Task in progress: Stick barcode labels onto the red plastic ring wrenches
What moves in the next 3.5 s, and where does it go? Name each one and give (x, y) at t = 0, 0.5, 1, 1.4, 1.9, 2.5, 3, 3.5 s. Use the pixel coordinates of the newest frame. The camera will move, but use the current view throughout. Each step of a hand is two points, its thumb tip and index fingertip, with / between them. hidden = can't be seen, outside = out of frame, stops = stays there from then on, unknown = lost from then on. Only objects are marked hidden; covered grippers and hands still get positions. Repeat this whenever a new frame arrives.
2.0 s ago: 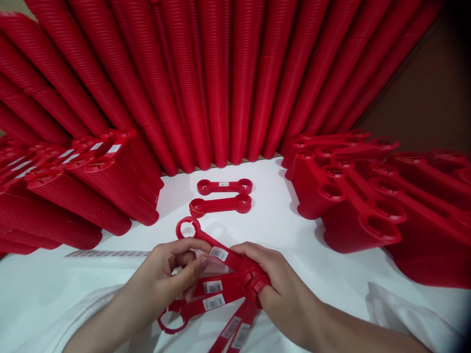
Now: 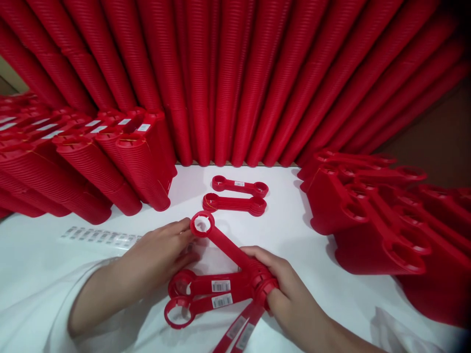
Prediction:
bunch of red plastic ring wrenches: (235, 284) (235, 284) (229, 296) (235, 293) (233, 292) (232, 296) (231, 296) (230, 271)
white barcode label: hidden hidden (229, 275) (234, 270) (233, 263) (231, 259) (232, 254) (233, 249)
left hand: (200, 249)/(200, 248) (190, 248)/(188, 258) (230, 259)/(224, 263) (231, 263)/(222, 260) (228, 262)/(222, 261) (226, 257)/(223, 260) (227, 249)/(208, 230) (186, 236)/(194, 226)
right hand: (258, 287)/(229, 261) (256, 284)/(228, 260) (261, 281)/(229, 256) (263, 280)/(227, 255) (265, 280)/(227, 255) (264, 280)/(225, 256) (262, 284)/(223, 259) (272, 272)/(237, 242)

